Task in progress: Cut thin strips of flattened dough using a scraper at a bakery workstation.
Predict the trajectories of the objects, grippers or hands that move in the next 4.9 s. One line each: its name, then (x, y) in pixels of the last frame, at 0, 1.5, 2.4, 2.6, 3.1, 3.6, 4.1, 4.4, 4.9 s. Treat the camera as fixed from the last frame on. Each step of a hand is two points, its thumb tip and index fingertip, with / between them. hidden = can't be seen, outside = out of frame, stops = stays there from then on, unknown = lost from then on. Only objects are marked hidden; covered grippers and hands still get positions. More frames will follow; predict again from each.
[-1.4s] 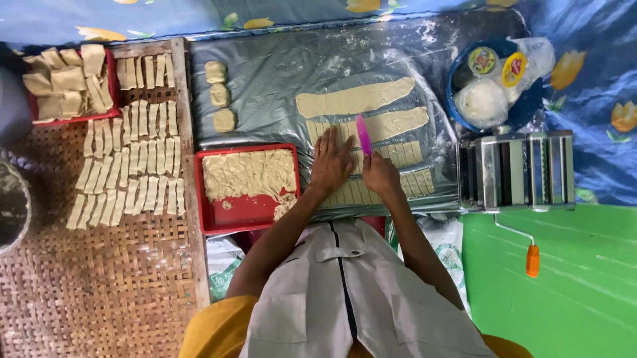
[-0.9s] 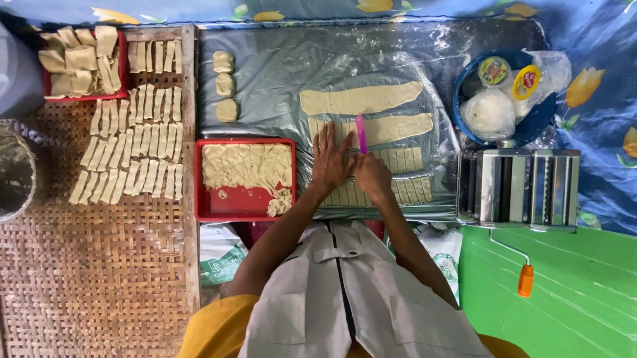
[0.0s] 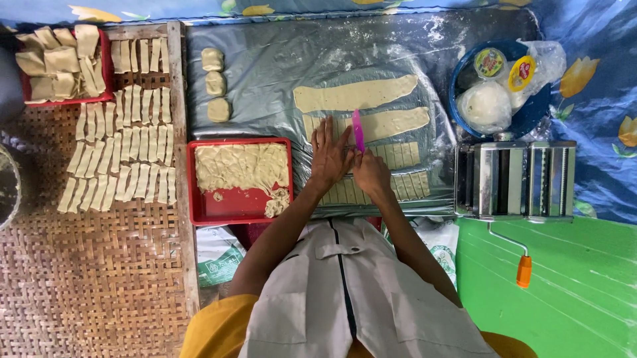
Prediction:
pink plastic scraper: (359, 137) (363, 152) (366, 137) (366, 136) (365, 135) (364, 143) (369, 161) (366, 152) (370, 131)
right hand: (357, 154)/(361, 162) (357, 172)/(362, 177) (365, 153)/(369, 161) (364, 152)/(369, 159) (363, 156)/(367, 160) (358, 166)/(365, 168) (368, 177)/(371, 185) (364, 169)/(369, 175) (368, 150)/(372, 156)

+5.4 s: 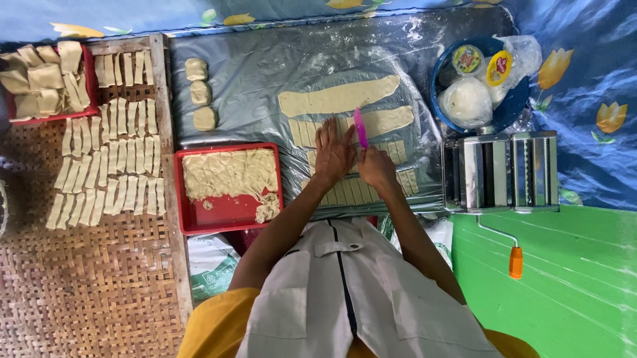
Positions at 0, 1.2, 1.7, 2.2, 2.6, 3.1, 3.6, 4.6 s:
pink plastic scraper: (361, 134) (361, 139) (368, 156) (366, 145) (371, 131) (369, 130) (367, 134) (383, 147)
right hand: (363, 150)/(367, 156) (356, 160)/(362, 164) (368, 173)/(372, 180) (364, 161)/(368, 170) (373, 148)/(376, 157) (371, 148)/(374, 155) (367, 154)/(371, 159) (384, 163)/(386, 175)

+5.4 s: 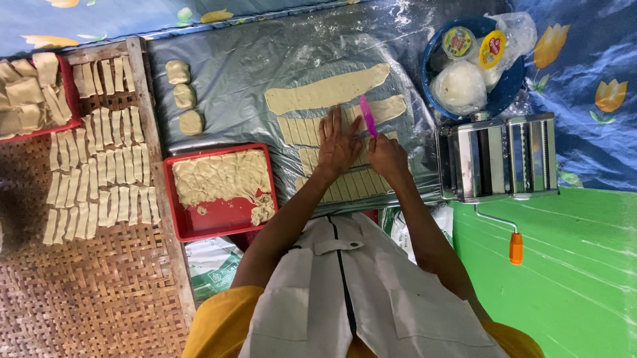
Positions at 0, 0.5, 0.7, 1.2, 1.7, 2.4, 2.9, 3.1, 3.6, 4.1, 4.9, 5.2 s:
pink plastic scraper: (369, 121) (368, 121) (372, 128) (379, 144) (383, 121) (379, 119) (385, 128) (391, 133) (401, 130) (389, 116) (383, 113) (391, 125)
left hand: (360, 142)/(360, 119) (364, 141)/(359, 117) (361, 141)/(358, 117) (363, 139)/(359, 116) (370, 141)/(371, 115) (371, 140)/(371, 115) (373, 137)/(370, 114) (373, 136)/(369, 113) (372, 140)/(372, 119) (377, 138)/(376, 110) (383, 129)/(377, 103) (381, 131)/(377, 107)
right hand: (370, 139)/(376, 145) (367, 140)/(371, 145) (372, 147)/(377, 153) (380, 159)/(384, 171) (384, 137)/(387, 146) (382, 135)/(388, 143) (388, 144)/(391, 154) (392, 147)/(396, 158) (402, 147)/(405, 160) (390, 133)/(398, 133) (381, 132)/(385, 140) (391, 144)/(396, 150)

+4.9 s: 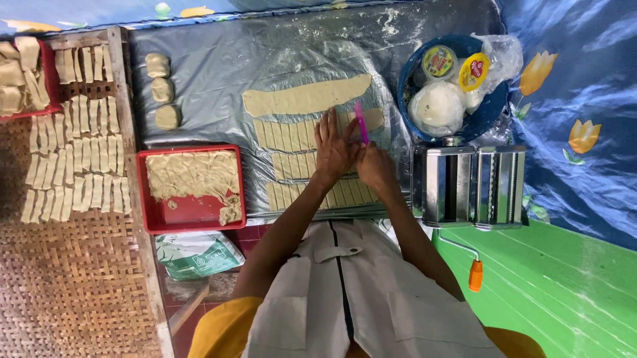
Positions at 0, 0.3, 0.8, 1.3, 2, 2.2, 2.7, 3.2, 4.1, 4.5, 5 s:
pink plastic scraper: (362, 129) (369, 142) (374, 159) (374, 138) (372, 133) (371, 131) (391, 163) (409, 180) (343, 171) (315, 174) (293, 192)
rounded dough offcut: (374, 118) (374, 118) (374, 118) (374, 118) (374, 118) (374, 118) (374, 118) (319, 146) (229, 190) (250, 206) hidden
left hand: (361, 146)/(357, 119) (359, 147)/(357, 123) (361, 148)/(359, 124) (361, 150)/(363, 125) (362, 150)/(363, 126) (363, 150)/(364, 127) (365, 135)/(369, 119) (391, 117)/(389, 109) (226, 192)/(224, 185) (251, 217)/(250, 211) (262, 207)/(262, 202)
right hand: (358, 148)/(363, 156) (368, 161)/(373, 166) (376, 175)/(381, 184) (376, 159)/(381, 160) (372, 152)/(378, 158) (372, 152)/(376, 156) (390, 181)/(392, 193) (407, 200)/(401, 214) (348, 200)/(343, 191) (320, 194)/(321, 202) (293, 211)/(299, 218)

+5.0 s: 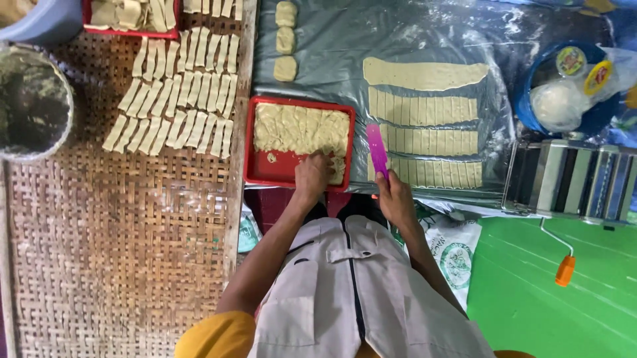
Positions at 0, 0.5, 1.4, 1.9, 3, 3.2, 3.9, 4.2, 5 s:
pink plastic scraper: (378, 156) (382, 106) (358, 76) (353, 86) (378, 86) (397, 93) (406, 111) (399, 109) (383, 109)
small dough offcut: hidden hidden (348, 65) (348, 65) (348, 65) (344, 68) (341, 73) (312, 116) hidden
left hand: (329, 171)/(330, 166) (329, 168)/(331, 160) (342, 89)/(343, 73) (347, 92)/(345, 72) (344, 89)/(346, 72) (339, 78)/(344, 62) (334, 69)/(333, 69) (311, 117)/(308, 117) (310, 173)/(309, 168)
right hand: (377, 175)/(378, 183) (379, 121)/(382, 128) (355, 97)/(358, 104) (348, 102)/(349, 114) (377, 108)/(372, 118) (394, 116)/(385, 125) (402, 131)/(392, 139) (399, 129)/(388, 137) (380, 126)/(375, 136)

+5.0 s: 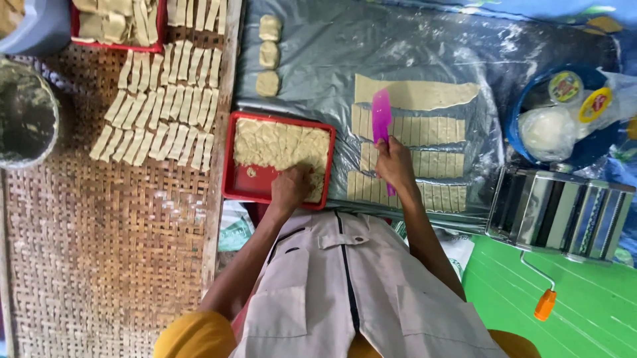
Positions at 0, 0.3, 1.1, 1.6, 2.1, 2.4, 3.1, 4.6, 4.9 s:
pink plastic scraper: (381, 124) (374, 111) (366, 110) (365, 109) (364, 123) (366, 134) (371, 115) (366, 119) (366, 132)
left hand: (307, 184)/(307, 179) (301, 179)/(310, 168) (356, 116)/(354, 96) (355, 118)/(360, 93) (356, 115)/(361, 92) (355, 113)/(361, 93) (364, 123)/(367, 98) stops
right hand: (378, 141)/(373, 151) (371, 130)/(367, 139) (364, 128)/(369, 135) (359, 129)/(364, 134) (357, 141)/(363, 147) (361, 151)/(365, 161) (368, 132)/(372, 139) (356, 138)/(360, 144) (358, 151)/(361, 157)

